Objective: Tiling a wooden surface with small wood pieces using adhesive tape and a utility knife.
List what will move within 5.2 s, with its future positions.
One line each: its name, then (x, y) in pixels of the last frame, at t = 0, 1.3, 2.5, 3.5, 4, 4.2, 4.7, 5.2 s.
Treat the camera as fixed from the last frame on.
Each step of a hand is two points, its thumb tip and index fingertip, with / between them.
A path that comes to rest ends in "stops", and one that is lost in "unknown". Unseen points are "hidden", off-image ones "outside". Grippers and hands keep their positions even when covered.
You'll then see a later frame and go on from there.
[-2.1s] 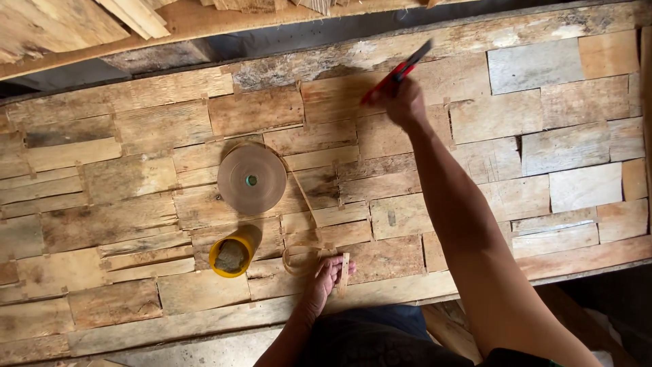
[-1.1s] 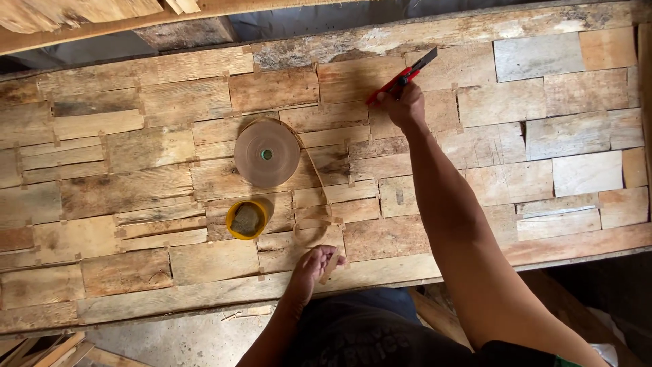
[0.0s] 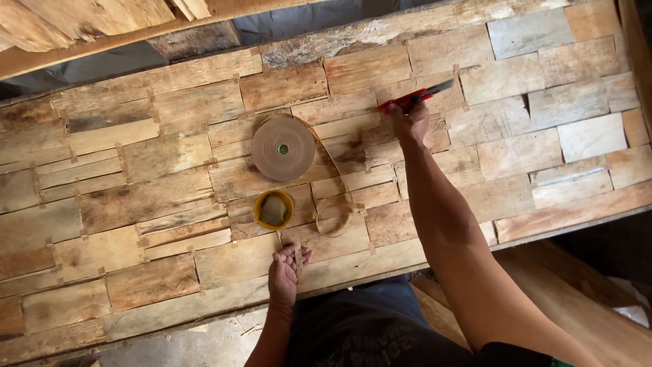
red utility knife: (415, 98) (400, 110) (395, 108) (396, 126) (400, 128) (394, 129) (402, 121) (382, 121)
right hand: (386, 106)/(392, 106) (384, 119)/(388, 118) (375, 126)/(379, 120) (375, 137)/(381, 137) (378, 140)/(379, 139) (378, 139)/(381, 137) (381, 132)/(387, 131) (365, 135)/(369, 133)

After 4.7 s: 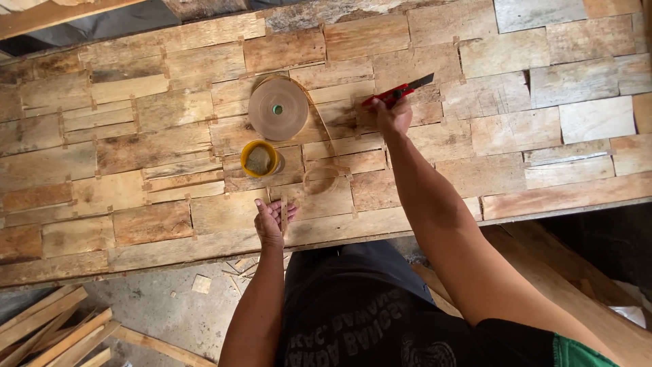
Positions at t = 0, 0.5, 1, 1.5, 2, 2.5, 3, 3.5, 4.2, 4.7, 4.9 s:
red utility knife: (397, 92) (375, 88) (384, 113) (375, 115) (378, 119) (374, 119) (414, 141) (414, 158) (370, 169) (374, 171) (368, 173)
left hand: (254, 201)/(284, 202) (250, 199)/(282, 201) (246, 195)/(280, 200) (245, 197)/(277, 201) (245, 196)/(278, 201) (244, 197)/(277, 201) (306, 214)/(300, 199) (318, 234)/(303, 193) (296, 250)/(283, 223) (304, 265)/(289, 226) (305, 268)/(291, 227)
right hand: (375, 101)/(382, 101) (357, 101)/(363, 100) (361, 123)/(370, 123) (356, 127)/(368, 128) (360, 128)/(373, 129) (355, 128)/(367, 130) (395, 152)/(404, 149) (394, 165)/(403, 165) (353, 175)/(361, 173) stops

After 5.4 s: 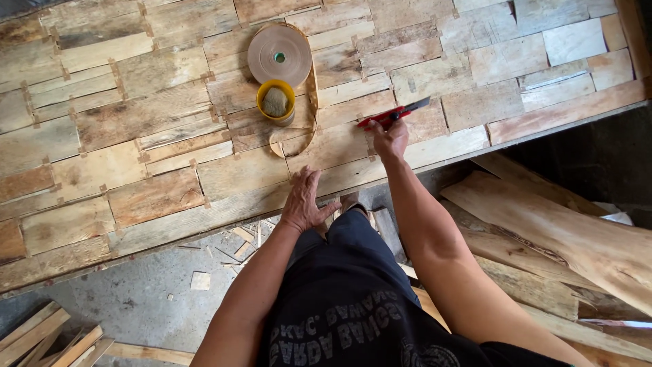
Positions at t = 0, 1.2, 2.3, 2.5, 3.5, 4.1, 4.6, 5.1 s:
red utility knife: (393, 113) (405, 137) (446, 101) stops
left hand: (340, 205)/(318, 169) (338, 208)/(316, 171) (339, 184)/(320, 164) stops
right hand: (374, 120)/(383, 119) (385, 142)/(391, 140) (386, 126)/(397, 105) (390, 104)/(405, 88) (390, 122)/(401, 98) (364, 144)/(372, 107) (391, 120)/(422, 96) (391, 105)/(419, 84)

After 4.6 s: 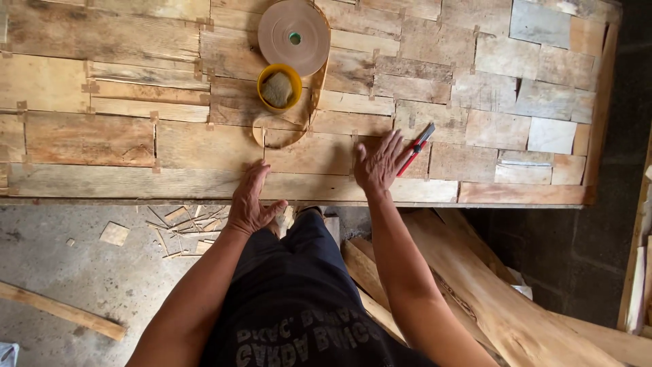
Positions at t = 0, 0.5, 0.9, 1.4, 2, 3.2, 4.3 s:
short strip of brown tape: hidden hidden hidden hidden (258, 175) (256, 171) (251, 162)
left hand: (288, 201)/(267, 165) (288, 196)/(266, 162) (288, 189)/(265, 159) (286, 186)/(264, 159) (272, 175)/(260, 160) (267, 173)/(250, 158) (254, 167)/(245, 156)
right hand: (358, 143)/(394, 130) (362, 128)/(395, 117) (358, 110)/(390, 89) (345, 104)/(376, 78) (339, 96)/(366, 64) (368, 43)/(403, 25) (407, 25)/(438, 7)

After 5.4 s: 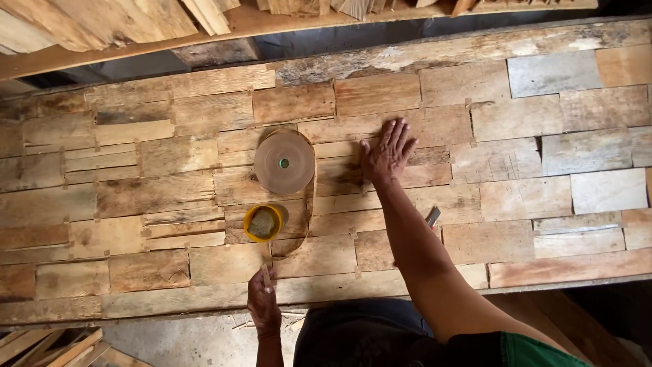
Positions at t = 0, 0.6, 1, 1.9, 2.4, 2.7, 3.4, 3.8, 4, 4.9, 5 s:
short strip of brown tape: (267, 275) (266, 277) (264, 278) (260, 276) (266, 276) (275, 267) (277, 260) (277, 252) (276, 253) (293, 272) (297, 271)
left hand: (266, 285)/(265, 267) (269, 281)/(264, 267) (269, 282)/(262, 268) (249, 286)/(260, 266) (251, 282)/(264, 263) (272, 270)/(271, 259) (274, 260)/(272, 257) (271, 253)/(269, 249) (268, 252)/(267, 250) (279, 270)/(292, 265) (285, 271)/(299, 267)
right hand: (361, 140)/(394, 121) (318, 130)/(342, 101) (316, 136)/(336, 104) (317, 119)/(336, 88) (373, 149)/(392, 119) (439, 108)/(473, 89) (443, 115)/(472, 92) (441, 135)/(469, 111) (446, 138)/(470, 116) (389, 116)/(414, 89) (399, 101)/(431, 83)

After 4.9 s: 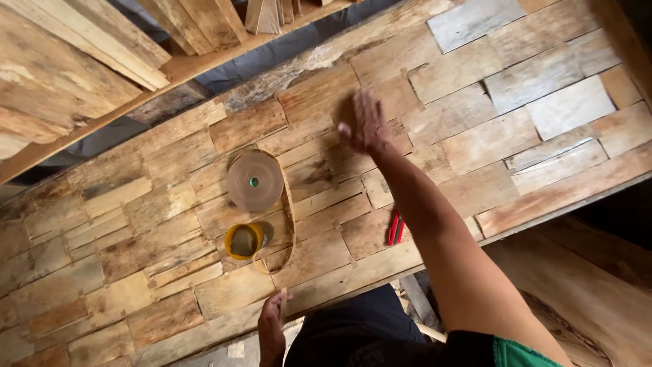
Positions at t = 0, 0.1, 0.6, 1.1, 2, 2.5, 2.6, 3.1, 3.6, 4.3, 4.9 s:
short strip of brown tape: (283, 302) (286, 300) (287, 295) (288, 293) (296, 306) (294, 302) (294, 302) (289, 314) (273, 352) outside outside
left hand: (266, 306)/(283, 293) (272, 306)/(289, 295) (276, 302)/(288, 286) (276, 300)/(288, 285) (287, 307)/(297, 294) (279, 308)/(293, 291) (277, 310)/(292, 291) (276, 315)/(291, 299) (261, 352)/(277, 333) outside outside
right hand: (337, 125)/(356, 91) (343, 108)/(371, 80) (350, 137)/(381, 111) (376, 168)/(386, 132) (392, 190)/(406, 154) (407, 216)/(425, 185) (422, 202)/(439, 177) (397, 230)/(424, 203) (381, 265)/(408, 236) (373, 262)/(393, 233) (400, 270)/(429, 250)

